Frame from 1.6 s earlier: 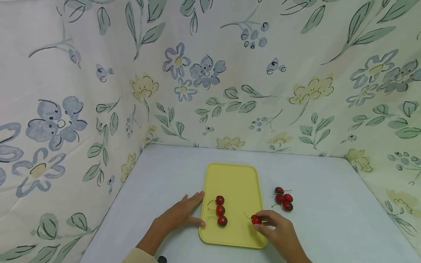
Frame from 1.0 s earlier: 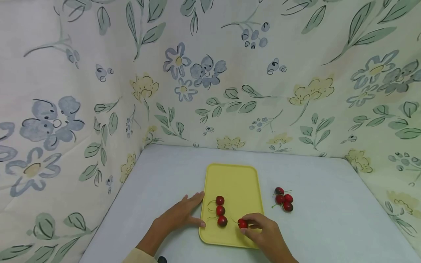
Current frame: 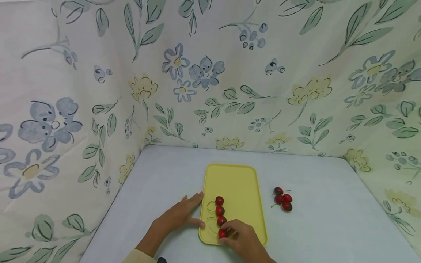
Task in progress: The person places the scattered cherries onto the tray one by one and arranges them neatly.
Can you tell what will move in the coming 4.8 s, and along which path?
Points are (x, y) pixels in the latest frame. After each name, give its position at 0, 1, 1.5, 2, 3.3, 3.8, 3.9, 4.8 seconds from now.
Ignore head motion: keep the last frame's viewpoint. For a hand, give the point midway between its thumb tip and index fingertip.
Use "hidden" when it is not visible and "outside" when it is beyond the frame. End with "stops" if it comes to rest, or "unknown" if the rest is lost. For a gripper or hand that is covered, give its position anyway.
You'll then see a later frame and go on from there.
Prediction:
right hand: (219, 238) (229, 233) (249, 220) (266, 214) (288, 207) stops

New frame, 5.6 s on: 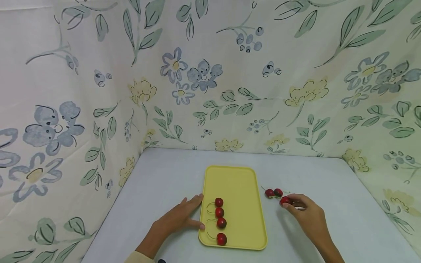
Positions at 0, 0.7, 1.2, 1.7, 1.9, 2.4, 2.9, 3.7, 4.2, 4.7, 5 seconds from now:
red cherry: (285, 202) (272, 201) (264, 201) (257, 201) (254, 201) (248, 202) stops
right hand: (285, 202) (272, 201) (263, 201) (256, 202) (253, 202) (247, 204) (246, 205) (250, 204) (261, 202) (273, 201) (279, 201)

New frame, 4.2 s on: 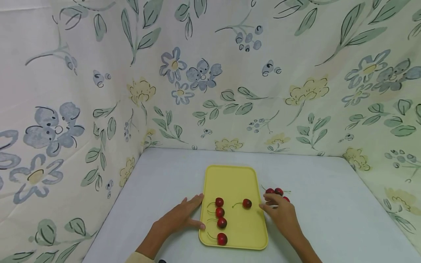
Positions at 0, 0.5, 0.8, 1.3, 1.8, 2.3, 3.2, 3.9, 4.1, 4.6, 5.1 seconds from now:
red cherry: (286, 199) (286, 199) (286, 199) (285, 201) (285, 201) (285, 200) (276, 199) (264, 204) (261, 205) (255, 209) (249, 212)
right hand: (262, 201) (274, 201) (279, 200) (284, 200) (284, 203) (285, 202) (275, 201) (264, 206) (261, 208) (253, 212) (249, 215)

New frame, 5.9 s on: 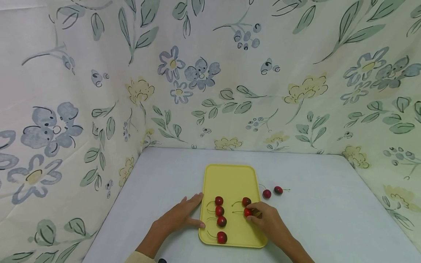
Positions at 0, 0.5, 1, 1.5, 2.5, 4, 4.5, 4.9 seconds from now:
red cherry: (266, 194) (266, 194) (266, 194) (266, 194) (267, 194) (267, 198) (263, 204) (258, 210)
right hand: (247, 216) (248, 214) (256, 206) (265, 199) (267, 194) (267, 198) (263, 205) (259, 212)

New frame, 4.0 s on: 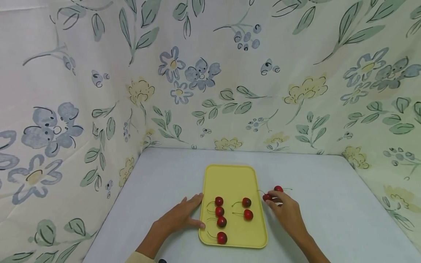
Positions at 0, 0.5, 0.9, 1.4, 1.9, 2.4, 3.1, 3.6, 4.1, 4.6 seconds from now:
red cherry: (267, 198) (263, 204) (258, 211) (252, 220) (251, 223) (252, 224) (251, 228) (251, 232) stops
right hand: (267, 198) (263, 205) (259, 212) (251, 223) (250, 227) (250, 227) (250, 228) (256, 219) (272, 203) (278, 195)

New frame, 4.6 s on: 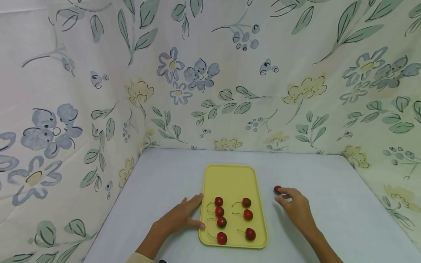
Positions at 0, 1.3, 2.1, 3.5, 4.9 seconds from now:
red cherry: (278, 190) (279, 193) (284, 197) (260, 229) (252, 239)
right hand: (278, 195) (276, 196) (281, 198) (257, 232) (251, 241)

